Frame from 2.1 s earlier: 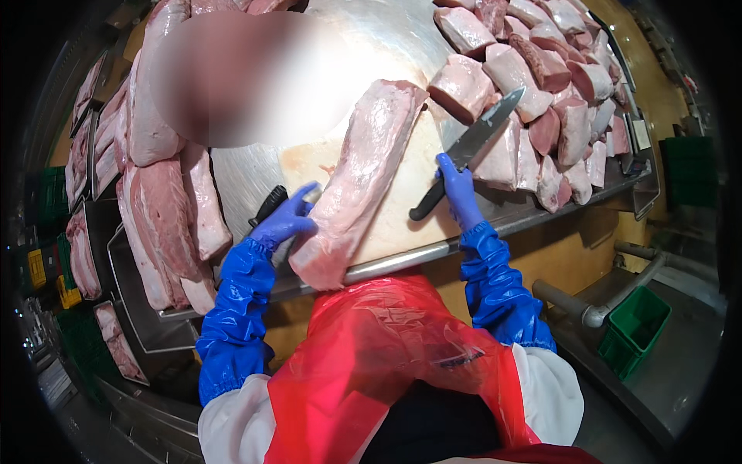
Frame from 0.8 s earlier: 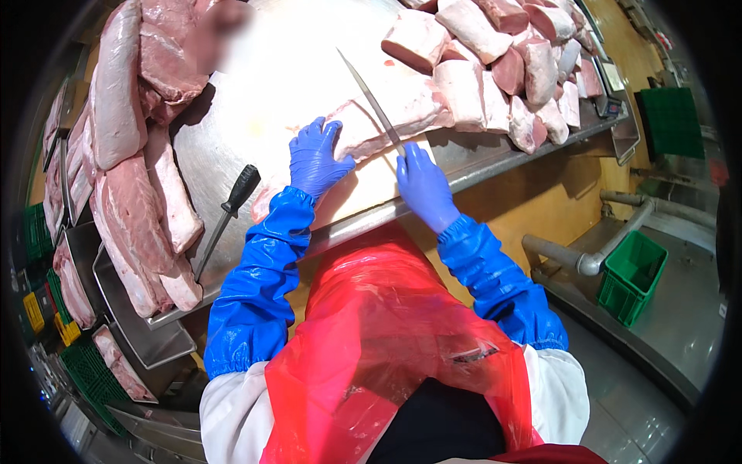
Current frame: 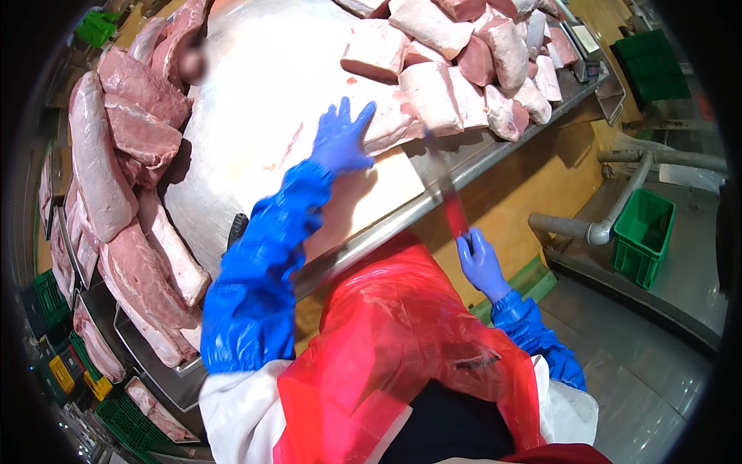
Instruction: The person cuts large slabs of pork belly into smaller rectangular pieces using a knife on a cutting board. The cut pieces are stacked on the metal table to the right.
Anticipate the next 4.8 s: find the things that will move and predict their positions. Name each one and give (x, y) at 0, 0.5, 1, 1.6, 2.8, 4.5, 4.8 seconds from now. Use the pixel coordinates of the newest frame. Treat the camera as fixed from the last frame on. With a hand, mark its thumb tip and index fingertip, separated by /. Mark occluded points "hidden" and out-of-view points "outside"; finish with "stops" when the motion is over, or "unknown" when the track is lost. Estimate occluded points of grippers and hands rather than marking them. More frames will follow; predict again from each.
large black-handled knife: (449, 197) (476, 71) (501, 89) (329, 159) (557, 79) (286, 264) (310, 201)
black-handled honing steel: (234, 238) (234, 238) (234, 238) (234, 238) hidden (115, 344) (119, 336)
long pork slab: (304, 168) (304, 168) (293, 189) (309, 188) (527, 34) hidden hidden
rectangular pork piece: (380, 116) (426, 114) (433, 105) stops
thick fat-topped pork piece: hidden hidden hidden (359, 128) (535, 69) hidden hidden
left hand: (367, 154)/(360, 106) (426, 100)/(411, 79) (320, 178)/(290, 141) (324, 223)/(286, 181) (498, 39)/(487, 31) (101, 319)/(87, 317) (128, 329)/(110, 327)
right hand: (455, 235)/(458, 233) (471, 97)/(467, 95) (496, 110)/(496, 115) (369, 194)/(372, 187) (543, 81)/(537, 75) (267, 262)/(297, 261) (317, 221)/(348, 203)

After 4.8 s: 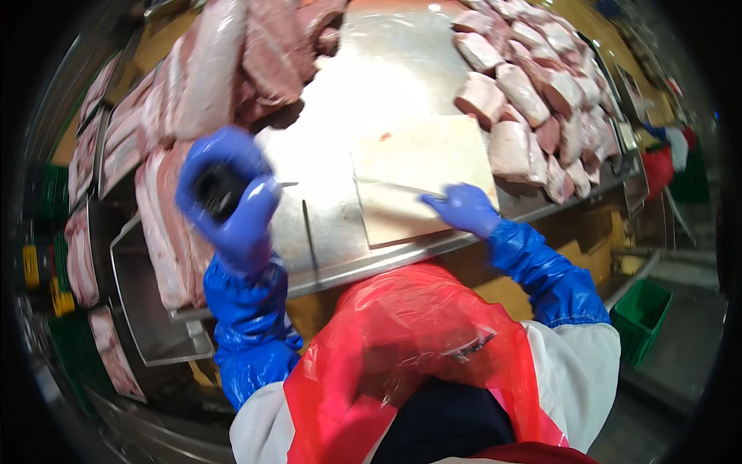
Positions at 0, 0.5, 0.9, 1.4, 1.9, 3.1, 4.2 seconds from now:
large black-handled knife: (412, 190) (600, 233) (586, 226) (574, 204) (500, 76) (416, 90) (426, 114)
black-handled honing steel: (246, 188) (568, 209) (489, 212) (512, 204) (220, 342) (324, 257) (267, 288)
left hand: (276, 183)/(261, 164) (563, 227)/(566, 222) (468, 231)/(475, 230) (504, 215)/(507, 209) (179, 333)/(182, 337) (373, 244)/(374, 233) (221, 185)/(201, 162)
right hand: (416, 206)/(438, 203) (599, 246)/(577, 260) (585, 242)/(568, 258) (577, 212)/(562, 229) (510, 86)/(497, 111) (427, 105)/(412, 132) (434, 127)/(422, 157)

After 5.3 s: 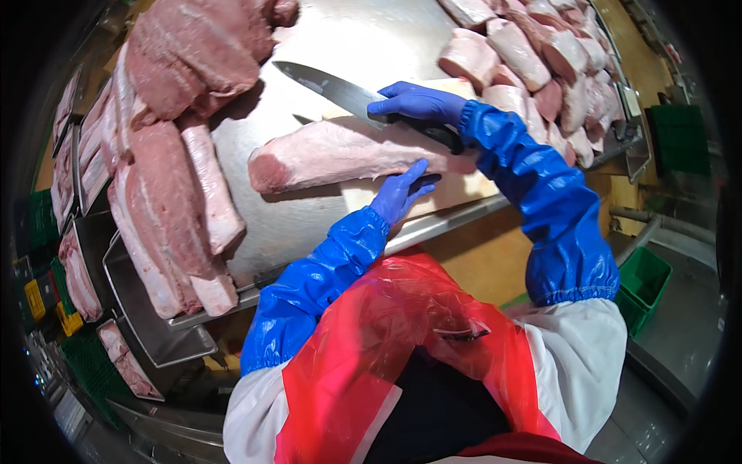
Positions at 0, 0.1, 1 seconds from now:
large black-handled knife: (359, 102) (397, 93) (422, 148)
long fat-covered pork slab: (357, 151) (382, 142) (397, 153)
left hand: (416, 169)/(425, 169) (433, 178)/(436, 177) (388, 181)/(378, 134)
right hand: (367, 109)/(371, 115) (407, 102)/(410, 109) (438, 193)/(442, 188)

